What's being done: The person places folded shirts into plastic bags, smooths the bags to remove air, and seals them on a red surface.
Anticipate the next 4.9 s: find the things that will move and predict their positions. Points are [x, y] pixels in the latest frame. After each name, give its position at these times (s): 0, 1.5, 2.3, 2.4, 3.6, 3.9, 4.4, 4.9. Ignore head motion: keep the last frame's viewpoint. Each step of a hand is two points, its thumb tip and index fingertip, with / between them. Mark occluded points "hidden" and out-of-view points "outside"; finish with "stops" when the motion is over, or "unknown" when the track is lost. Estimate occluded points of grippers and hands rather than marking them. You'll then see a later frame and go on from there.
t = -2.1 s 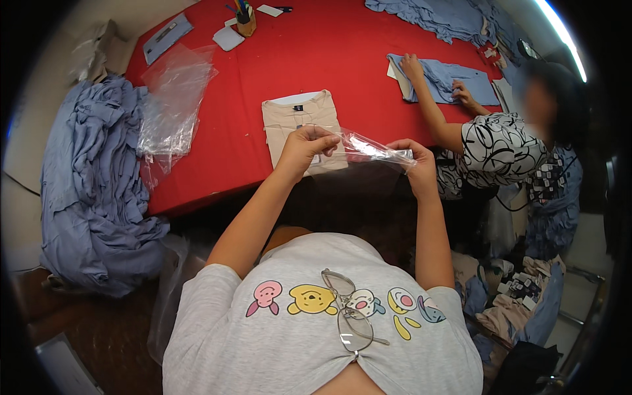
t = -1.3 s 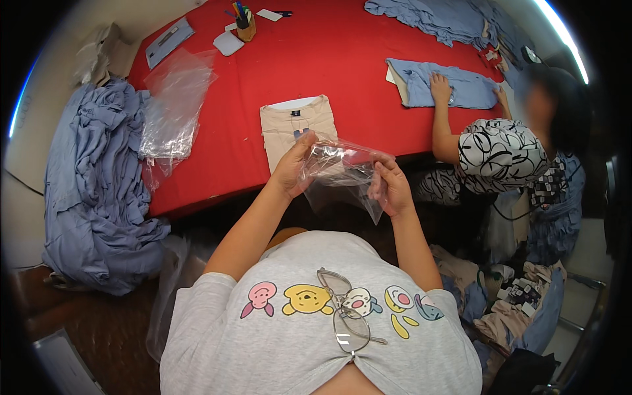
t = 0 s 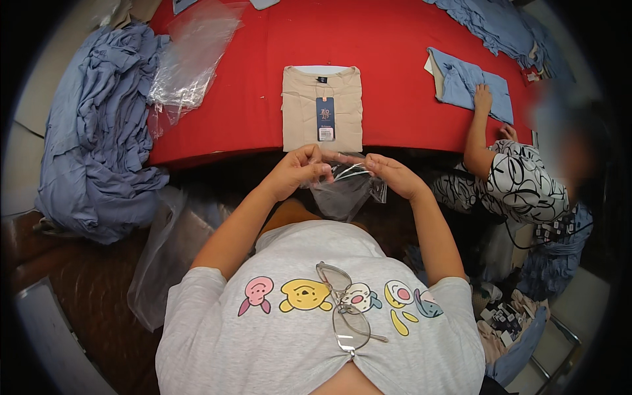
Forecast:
clear plastic bag: [346, 184] [346, 170] [318, 159] [319, 158] [320, 151] [317, 149] [321, 162] [324, 149]
left hand: [329, 172]/[325, 164] [327, 172]/[322, 183] [281, 151]/[280, 151] [280, 149]/[279, 148] [282, 129]/[278, 127] [282, 124]/[279, 120] [298, 130]/[299, 124] [292, 127]/[289, 124]
right hand: [366, 159]/[363, 172] [375, 164]/[375, 162] [358, 136]/[360, 134] [357, 136]/[360, 134] [357, 132]/[361, 130] [357, 117]/[362, 115] [362, 153]/[364, 157] [367, 125]/[371, 123]

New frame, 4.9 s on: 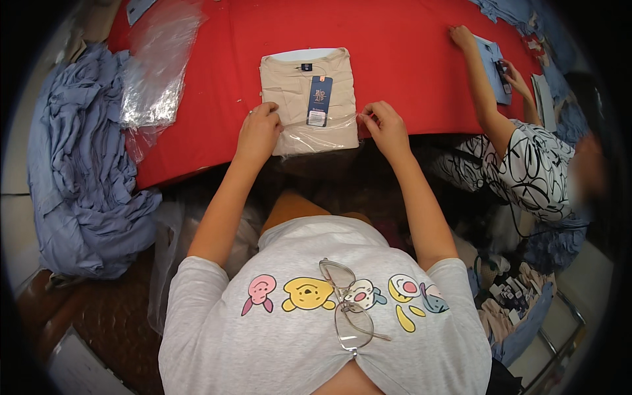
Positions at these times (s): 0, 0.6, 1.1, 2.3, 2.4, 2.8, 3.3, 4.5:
clear plastic bag: [318, 148] [315, 155] [315, 158] [322, 162] [326, 162] [325, 150] [320, 148] [322, 173]
left hand: [280, 126]/[276, 123] [272, 149]/[268, 144] [268, 156]/[264, 154] [312, 127]/[311, 101] [312, 129]/[311, 103] [305, 124]/[297, 118] [288, 123]/[280, 118] [293, 169]/[295, 174]
right hand: [365, 116]/[368, 114] [353, 127]/[355, 122] [352, 134]/[354, 128] [355, 153]/[355, 148] [359, 159]/[359, 156] [366, 142]/[368, 138] [359, 128]/[364, 123] [374, 169]/[381, 162]

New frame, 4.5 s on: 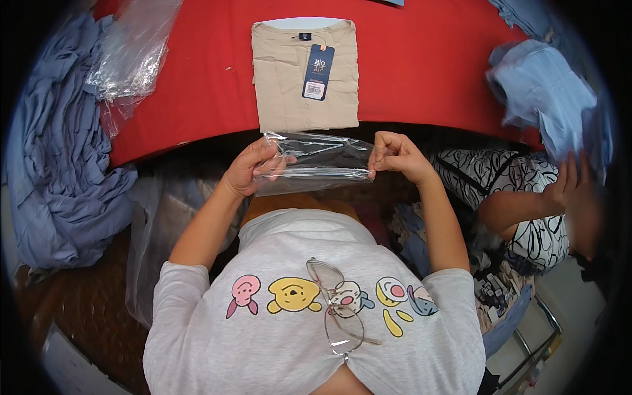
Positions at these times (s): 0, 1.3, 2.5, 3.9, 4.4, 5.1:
clear plastic bag: [316, 163] [308, 141] [304, 136] [310, 132] stops
left hand: [283, 157]/[285, 162] [263, 134]/[259, 131] [245, 124]/[245, 124] [258, 124]/[256, 121] [250, 115]/[250, 116] [258, 123]/[260, 113]
right hand: [377, 164]/[386, 157] [361, 117]/[364, 114] [357, 120]/[361, 117] [358, 115]/[361, 110] [357, 123]/[360, 117] [361, 124]/[368, 119]

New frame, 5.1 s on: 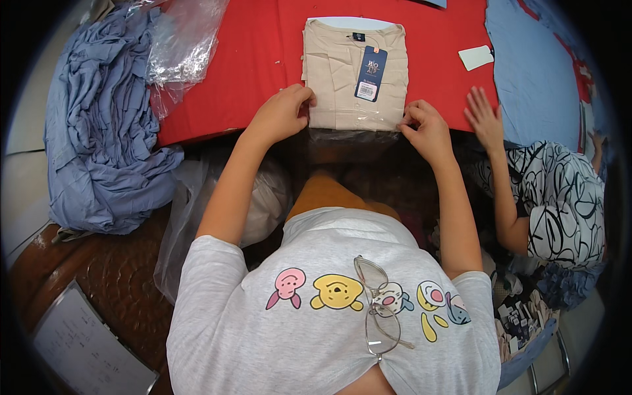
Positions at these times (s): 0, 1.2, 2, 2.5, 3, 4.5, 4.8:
clear plastic bag: [354, 133] [378, 140] [350, 136] [348, 138] [344, 139] [358, 141] [365, 135]
left hand: [305, 117]/[308, 107] [347, 148]/[345, 144] [307, 132]/[306, 127] [304, 130]/[301, 124] [303, 125]/[300, 121] [359, 110]/[366, 82] [354, 109]/[361, 83]
right hand: [403, 125]/[410, 121] [415, 137]/[419, 132] [403, 127]/[407, 125] [395, 128]/[398, 125] [390, 130]/[393, 128] [387, 136]/[393, 134] [396, 141]/[394, 137]

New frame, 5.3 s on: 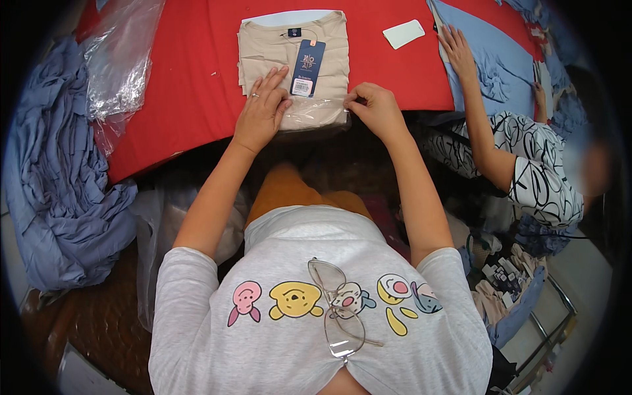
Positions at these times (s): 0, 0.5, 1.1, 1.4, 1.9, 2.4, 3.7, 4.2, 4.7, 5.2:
clear plastic bag: [316, 118] [316, 121] [299, 116] [300, 113] [308, 129] [301, 132] [306, 142] [305, 134] [305, 121] [308, 105]
left hand: [291, 102]/[286, 93] [292, 108]/[289, 103] [283, 82]/[278, 76] [272, 92]/[260, 80] [283, 149]/[281, 149] [260, 138]/[256, 136] [258, 146]/[253, 146] [255, 116]/[250, 115] [257, 92]/[254, 86] [254, 70]/[249, 67]
right hand: [350, 106]/[354, 102] [355, 114]/[357, 111] [345, 92]/[347, 84] [341, 80]/[346, 76] [345, 92]/[345, 87] [351, 101]/[349, 96] [357, 115]/[356, 110] [358, 107]/[359, 103] [355, 82]/[356, 79] [352, 50]/[355, 48]

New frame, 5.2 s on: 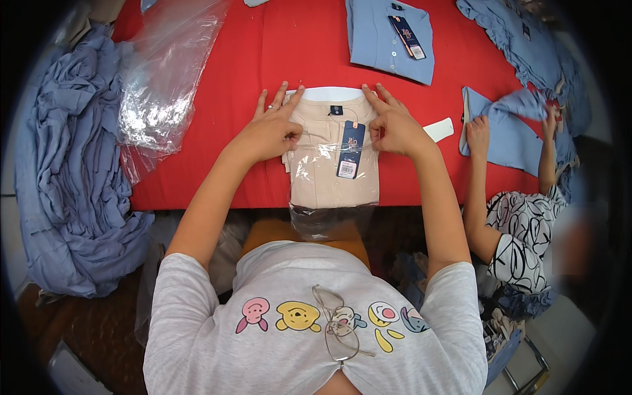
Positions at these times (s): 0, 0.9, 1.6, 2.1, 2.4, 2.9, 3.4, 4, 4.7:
folded beige shirt: [334, 148] [328, 152] [315, 138] [316, 124] [324, 106] [327, 119] [325, 123] stops
clear plastic bag: [334, 188] [328, 162] [315, 132] [316, 126] [325, 126] [326, 132] [328, 135] stops
left hand: [291, 144]/[287, 140] [298, 130]/[293, 122] [310, 192]/[324, 166] [323, 177]/[342, 144] [329, 157]/[333, 140] [316, 161]/[311, 155] [289, 126]/[288, 127] [290, 125]/[281, 124] [283, 124]/[277, 134]
right hand: [380, 141]/[383, 140] [363, 136]/[363, 122] [356, 194]/[358, 187] [347, 194]/[343, 199] [365, 197]/[368, 198] [294, 126]/[299, 114] [298, 130]/[301, 127] [304, 130]/[306, 128] [294, 146]/[289, 130]

